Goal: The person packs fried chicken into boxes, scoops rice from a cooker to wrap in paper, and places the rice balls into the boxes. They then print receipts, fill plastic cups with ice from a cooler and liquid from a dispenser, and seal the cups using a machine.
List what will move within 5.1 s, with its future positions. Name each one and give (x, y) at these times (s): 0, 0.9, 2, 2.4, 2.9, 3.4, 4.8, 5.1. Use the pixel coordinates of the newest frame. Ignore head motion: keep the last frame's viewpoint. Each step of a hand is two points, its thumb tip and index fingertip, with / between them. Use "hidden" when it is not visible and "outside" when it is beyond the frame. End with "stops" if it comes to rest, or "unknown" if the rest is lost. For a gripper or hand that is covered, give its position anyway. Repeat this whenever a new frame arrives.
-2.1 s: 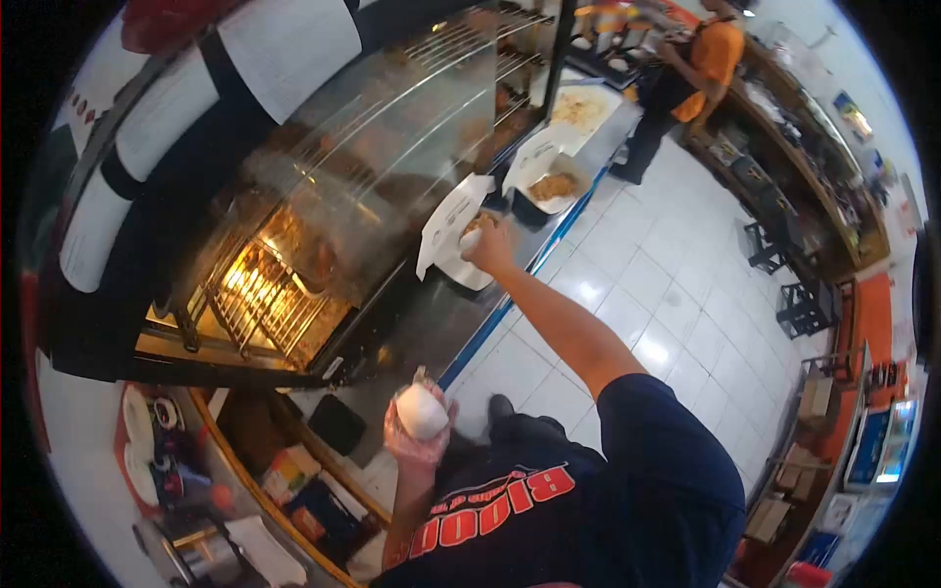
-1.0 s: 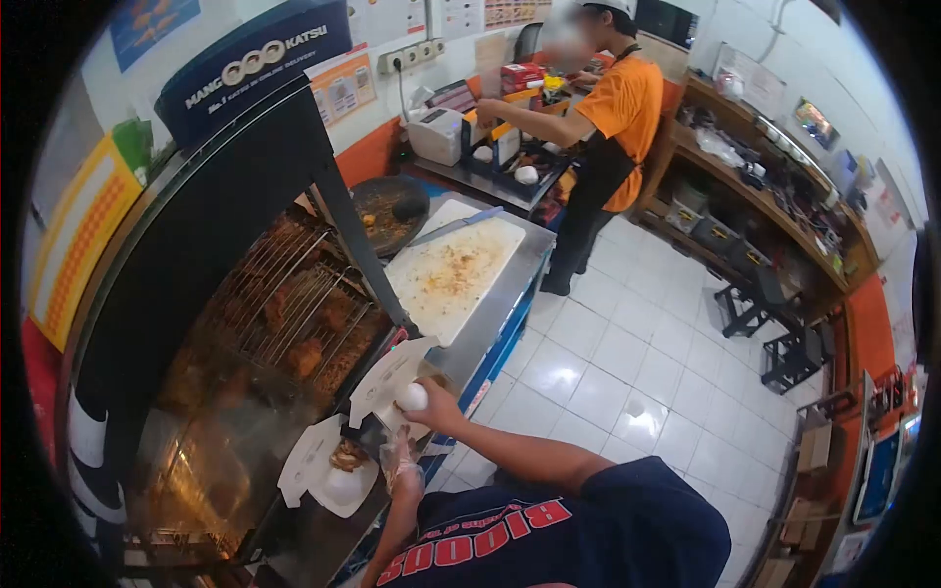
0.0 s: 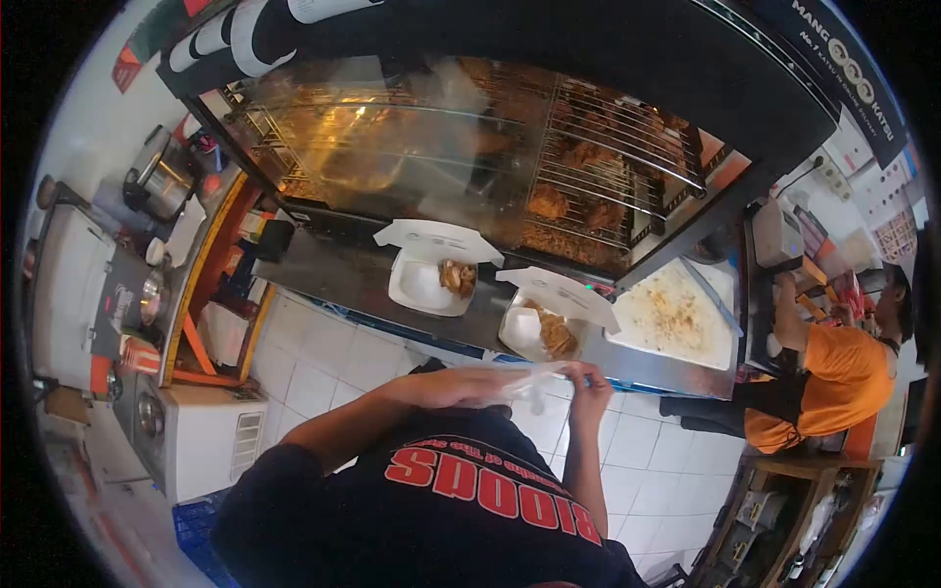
white takeaway box with fried chicken: (547, 320) (547, 320) (547, 320) (552, 320) (527, 306) (526, 309) hidden hidden
white paper receipt: (331, 7) (331, 7) (516, 94) (642, 360) (561, 330) (548, 350) hidden hidden
left hand: (496, 396)/(522, 384) (397, 149)/(360, 162) (439, 315)/(453, 301) (513, 350)/(516, 349) (501, 348)/(503, 343) (496, 433)/(503, 428) (750, 529)/(749, 525) (753, 535)/(750, 531)
right hand: (570, 369)/(570, 370) (667, 282)/(670, 275) (498, 149)/(527, 140) (619, 372)/(633, 372) (544, 353)/(564, 346) (565, 468)/(581, 467) outside outside

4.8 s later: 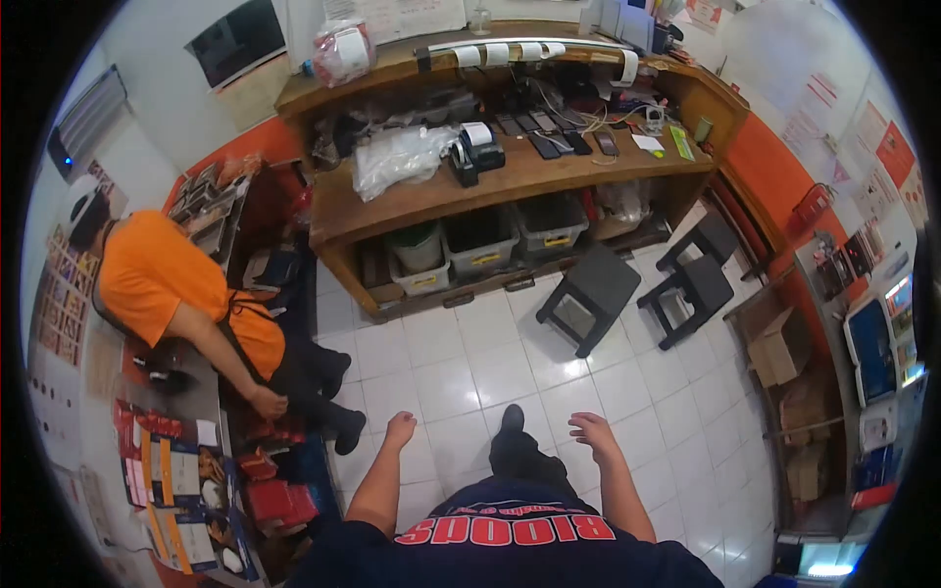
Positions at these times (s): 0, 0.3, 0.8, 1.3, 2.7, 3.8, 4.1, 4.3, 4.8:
white paper receipt: hidden hidden hidden hidden hidden (481, 96) (467, 89) (475, 83) (452, 47)
white paper receipt: (476, 134) (476, 134) (476, 134) (476, 131) (481, 85) (499, 105) (512, 107) (500, 100) (502, 105)
left hand: (414, 420)/(411, 416) (425, 382)/(424, 383) (438, 158)/(437, 158) (479, 119)/(460, 117) (470, 77)/(463, 68) (481, 89)/(479, 90) (469, 83)/(468, 85) (474, 80)/(472, 80) (446, 40)/(446, 35)
right hand: (574, 418)/(572, 416) (564, 284)/(563, 288) (567, 175)/(568, 176) (601, 143)/(610, 139) (488, 134)/(491, 134) (484, 90)/(484, 95) (494, 92)/(495, 96) (487, 84)/(488, 88) (491, 88)/(489, 88)

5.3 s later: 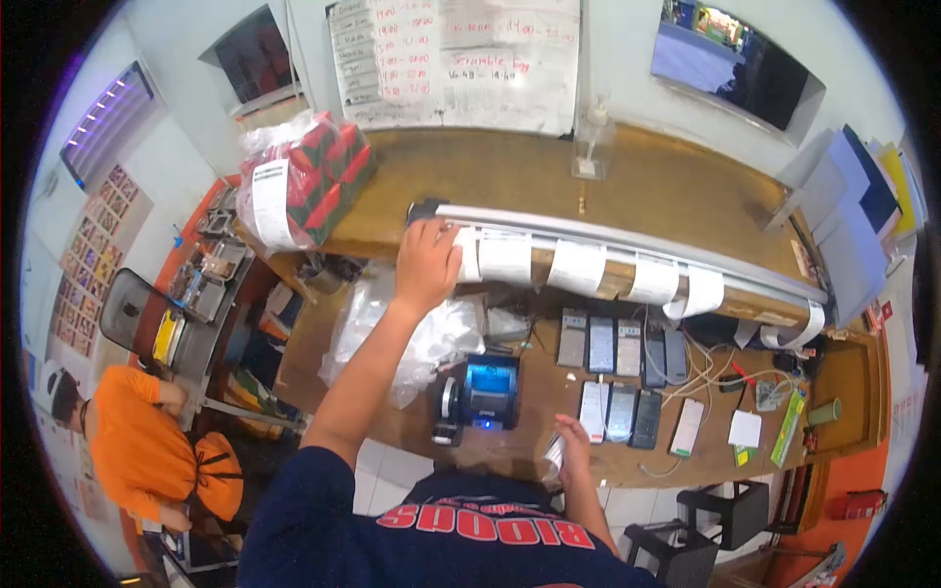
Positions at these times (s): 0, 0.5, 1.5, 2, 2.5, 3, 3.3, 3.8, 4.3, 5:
white paper receipt: (465, 256) (442, 264) hidden hidden hidden hidden hidden hidden hidden hidden
white paper receipt: (556, 456) (516, 440) outside hidden hidden hidden hidden hidden hidden hidden
left hand: (457, 250)/(456, 231) (432, 301)/(418, 267) unknown
right hand: (557, 426)/(557, 417) (512, 424)/(514, 404) outside outside unknown

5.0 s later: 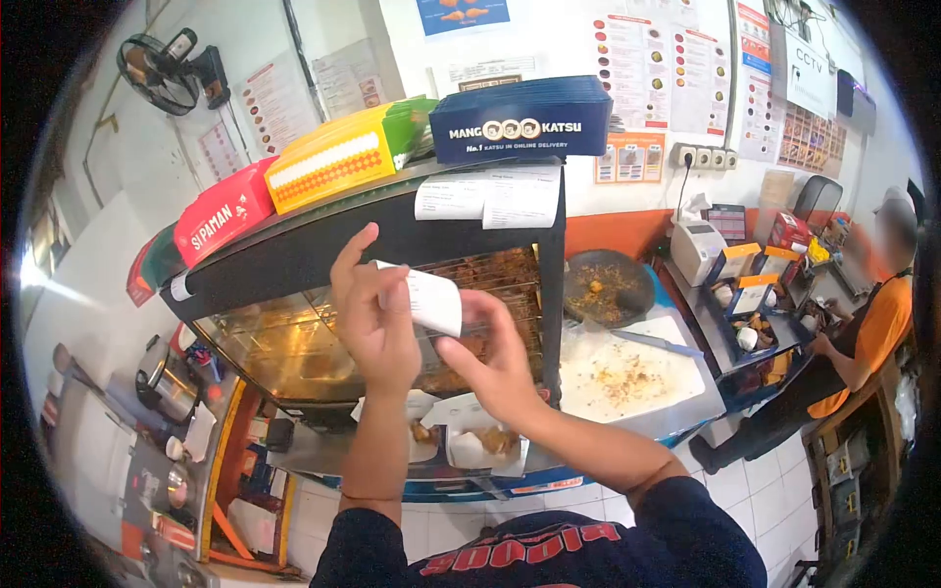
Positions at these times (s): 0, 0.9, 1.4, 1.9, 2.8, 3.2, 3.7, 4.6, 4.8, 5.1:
white paper receipt: (179, 288) (179, 288) (179, 288) (179, 288) (181, 278) (229, 263) (274, 241) (296, 235) stops
white paper receipt: (425, 300) (389, 220) (386, 215) (382, 211) (368, 218) stops
left hand: (398, 280)/(401, 271) (373, 239)/(376, 199) (382, 227)/(374, 194) (376, 227)/(370, 197) (192, 277)/(186, 266) (240, 271)/(231, 247) (309, 252)/(300, 218) (322, 291)/(305, 253) (371, 384)/(356, 359) (457, 510)/(445, 496)
right hand: (448, 338)/(461, 300) (380, 243)/(377, 255) (392, 266)/(393, 268) (503, 477)/(505, 468) (514, 482)/(516, 480) (517, 481)/(518, 479) (537, 479)/(539, 475) (638, 526)/(606, 539) (668, 503)/(649, 510) (678, 529)/(659, 533)

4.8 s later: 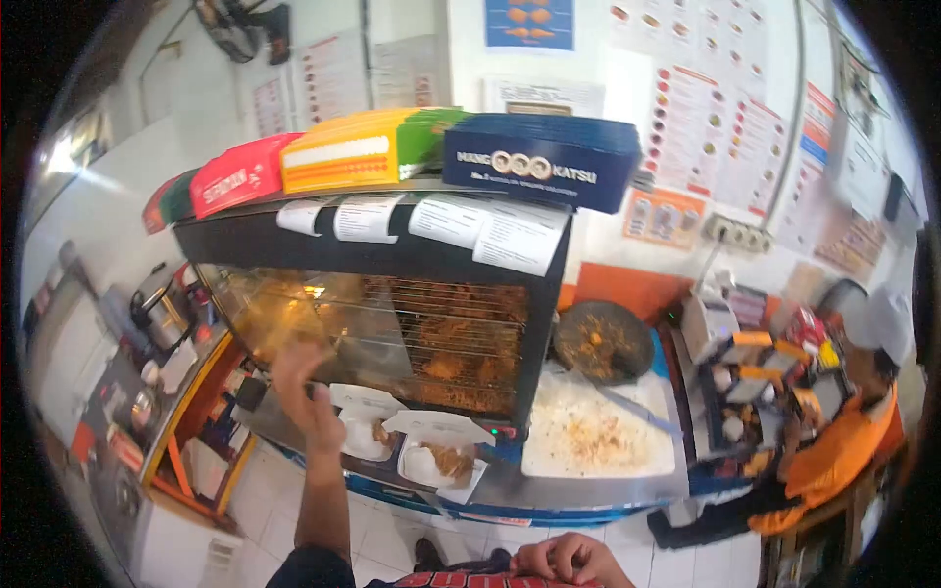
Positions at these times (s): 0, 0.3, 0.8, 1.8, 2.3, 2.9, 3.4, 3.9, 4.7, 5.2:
left hand: (324, 381)/(317, 353) (379, 520)/(371, 504) unknown
right hand: (578, 586)/(558, 586) outside unknown

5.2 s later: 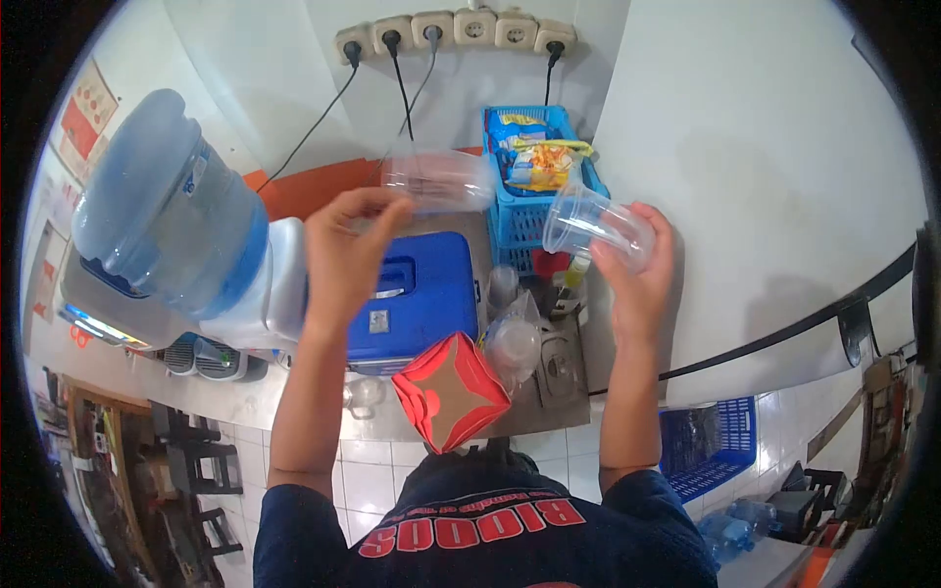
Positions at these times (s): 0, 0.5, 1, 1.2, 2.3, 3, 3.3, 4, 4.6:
stack of clear plastic cups: (600, 229) (503, 277) hidden hidden hidden hidden hidden hidden hidden
clear plastic cups, nested pair: (437, 182) (389, 232) (327, 419) (261, 451) (238, 429) (254, 440) (262, 436) (265, 433) (278, 426)
blue cooler lid: (412, 294) (412, 294) (412, 294) (412, 294) (393, 296) (376, 186) stops
metal ice scoop: hidden hidden hidden hidden hidden (331, 339) (350, 333) stops
tall stack of red food boxes: (450, 391) (450, 391) (450, 391) (450, 391) (450, 391) (450, 391) (450, 391) (467, 395) (543, 416)
left hand: (408, 211)/(407, 206) (351, 271)/(348, 265) (316, 482)/(307, 469) (219, 487)/(224, 480) (243, 450)/(243, 416) (261, 463)/(257, 426) (267, 461)/(265, 422) (273, 459)/(270, 422) (284, 449)/(281, 407)
right hand: (589, 246)/(630, 205) (505, 282)/(509, 239) (392, 491)/(373, 390) (309, 493)/(274, 404) (326, 368)/(341, 359) (310, 239)/(321, 228) (380, 339)/(390, 333) (411, 438)/(455, 437) (473, 448)/(534, 439)

